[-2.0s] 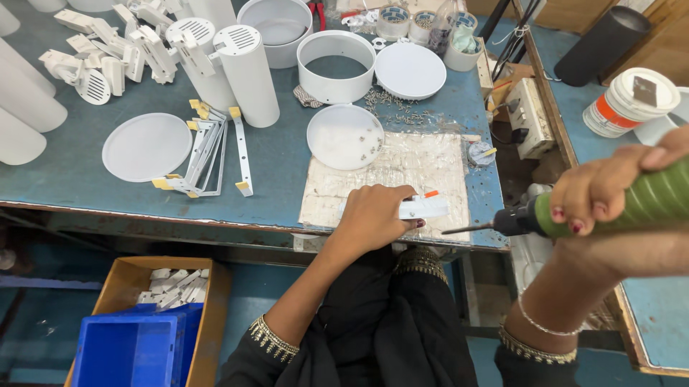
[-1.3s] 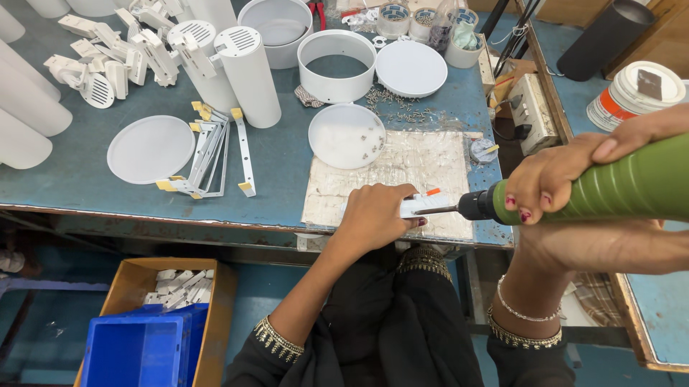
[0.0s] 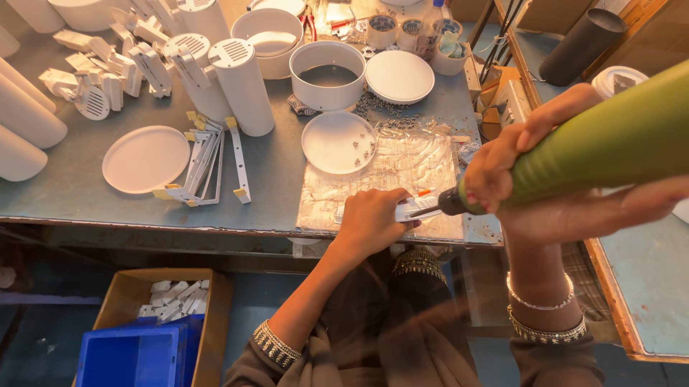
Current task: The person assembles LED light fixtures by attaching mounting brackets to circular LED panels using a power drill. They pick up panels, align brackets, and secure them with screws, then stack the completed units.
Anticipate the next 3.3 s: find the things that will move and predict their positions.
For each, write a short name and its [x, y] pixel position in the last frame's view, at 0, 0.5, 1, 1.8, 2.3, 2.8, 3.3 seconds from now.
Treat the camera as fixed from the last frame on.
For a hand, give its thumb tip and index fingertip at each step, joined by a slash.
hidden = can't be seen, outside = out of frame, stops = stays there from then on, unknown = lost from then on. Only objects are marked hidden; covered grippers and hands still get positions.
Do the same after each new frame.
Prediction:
green electric screwdriver: [598, 142] [588, 90] [528, 53] stops
round white LED panel with diffuser: [398, 210] [377, 212] [376, 176] [402, 65] stops
left hand: [417, 225]/[406, 203] [381, 229]/[381, 200] [326, 149]/[345, 147] [432, 72]/[445, 53] [423, 81]/[422, 63] [374, 190]/[379, 195] [382, 194]/[386, 194]
right hand: outside/[540, 161] [635, 100]/[552, 114] [432, 196]/[430, 197] [423, 192]/[425, 200] [423, 195]/[424, 201] [420, 195]/[421, 201] [468, 201]/[457, 204]

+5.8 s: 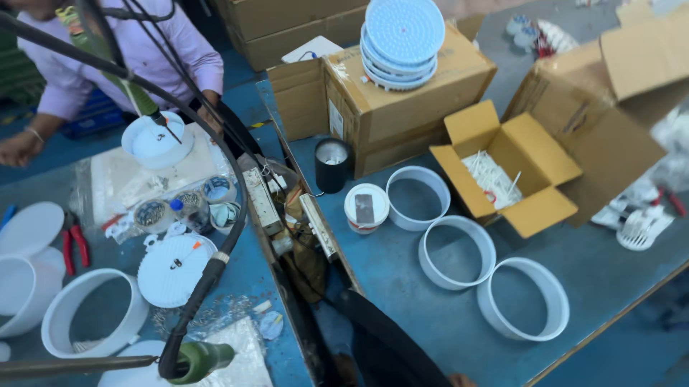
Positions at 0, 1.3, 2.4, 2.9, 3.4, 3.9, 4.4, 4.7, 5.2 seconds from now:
stack of round LED panels: [398, 65] [410, 70] [435, 220] [398, 294] stops
round white LED panel with ribbed back: [405, 27] [416, 34] [447, 187] [397, 272] [407, 272] [415, 261] [403, 283] [344, 374] outside
right hand: [425, 356]/[424, 358] [420, 78]/[423, 79] [479, 246]/[459, 219] [419, 309]/[408, 284] [439, 275]/[435, 278] [441, 265]/[445, 264] [437, 282]/[436, 273] [375, 345]/[375, 340] [271, 385]/[277, 386]

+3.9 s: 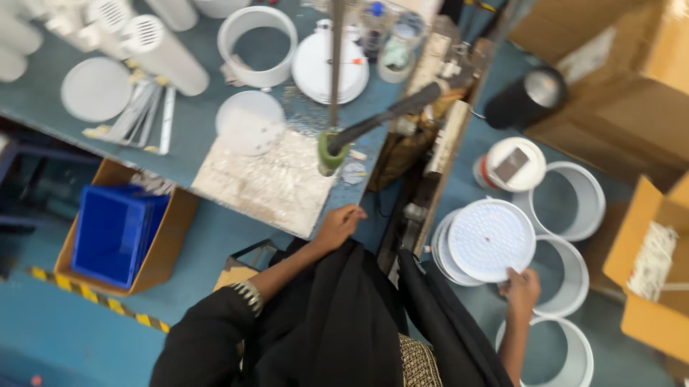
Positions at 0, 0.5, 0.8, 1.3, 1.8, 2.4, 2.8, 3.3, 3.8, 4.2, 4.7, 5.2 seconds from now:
green electric screwdriver: [331, 153] [331, 153] [331, 153] [331, 153] [331, 153] [331, 153] [331, 153] [331, 153] [331, 153] [331, 153] [337, 149] [310, 181]
round white LED panel with ribbed back: [491, 240] [466, 243] [364, 248] [284, 191] [307, 175] [307, 173] [305, 171] [277, 189] [285, 189] [296, 191] [285, 192] [293, 191]
left hand: [358, 212]/[362, 216] [270, 255]/[273, 261] [230, 273]/[238, 280] [172, 259]/[178, 273] [238, 171]/[245, 166] [260, 160]/[265, 157] [260, 160]/[264, 157] [253, 161]/[265, 151] [265, 173]/[271, 154] [269, 209]/[276, 205] [263, 208]/[260, 206] [289, 199]/[284, 186]
right hand: [509, 264]/[512, 266] [494, 271]/[501, 265] [402, 255]/[405, 253] [316, 203]/[319, 208] [330, 193]/[335, 194] [334, 188]/[339, 189] [325, 183]/[334, 176] [275, 222]/[261, 208] [286, 227]/[276, 215] [323, 201]/[312, 189] [372, 151]/[392, 125] [350, 189]/[337, 167]

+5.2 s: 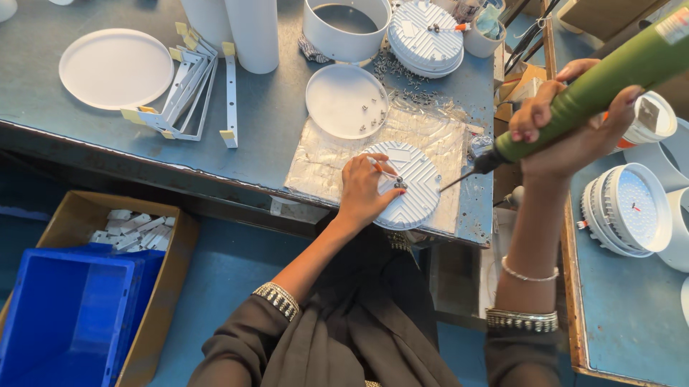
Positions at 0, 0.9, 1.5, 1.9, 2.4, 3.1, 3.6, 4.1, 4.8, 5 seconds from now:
green electric screwdriver: [598, 88] [511, 88] [480, 74] [467, 87] [473, 94] [471, 86] [462, 90] [463, 102] [520, 122] [508, 111]
right hand: [634, 102]/[561, 97] [573, 119]/[506, 101] [565, 114]/[488, 110] [549, 112]/[488, 106] [548, 107]/[492, 99] [555, 107]/[491, 99] [549, 109]/[483, 101] [531, 99]/[473, 98] [600, 97]/[522, 92] [578, 107]/[510, 100]

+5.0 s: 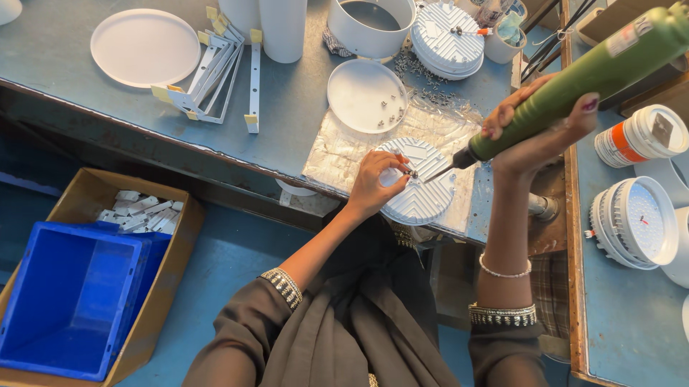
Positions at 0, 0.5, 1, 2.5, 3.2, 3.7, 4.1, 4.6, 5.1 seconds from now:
green electric screwdriver: [565, 88] [549, 87] [543, 94] [558, 83] [563, 92] [564, 84] [552, 75] [567, 91] [666, 60]
left hand: [406, 180]/[403, 174] [404, 181]/[401, 174] [405, 183]/[401, 175] [402, 185]/[399, 176] [400, 185]/[397, 177] [399, 182]/[397, 174] [399, 183]/[397, 174] [392, 176]/[391, 168] [394, 169]/[393, 160]
right hand: [601, 112]/[532, 102] [577, 119]/[509, 109] [553, 145]/[492, 126] [580, 139]/[508, 122] [588, 155]/[513, 131] [571, 135]/[497, 120] [550, 133]/[486, 119] [557, 108]/[496, 105] [469, 149]/[513, 133]

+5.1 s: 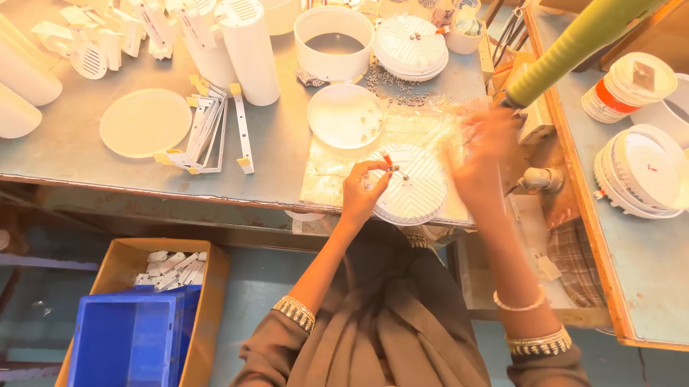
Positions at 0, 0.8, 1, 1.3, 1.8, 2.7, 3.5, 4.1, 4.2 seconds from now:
left hand: [388, 176]/[386, 168] [384, 171]/[382, 165] [385, 173]/[383, 167] [386, 174]/[384, 167] [394, 179]/[391, 170] [405, 192]/[405, 188] [402, 189]/[402, 186] [404, 193]/[403, 190] [404, 194]/[403, 191]
right hand: [450, 140]/[487, 116] [413, 177]/[412, 173] [413, 179]/[411, 175] [411, 184]/[410, 180] [411, 206]/[410, 190] [420, 194]/[418, 185] [420, 191]/[415, 185] [419, 194]/[416, 190] [419, 195]/[417, 191]

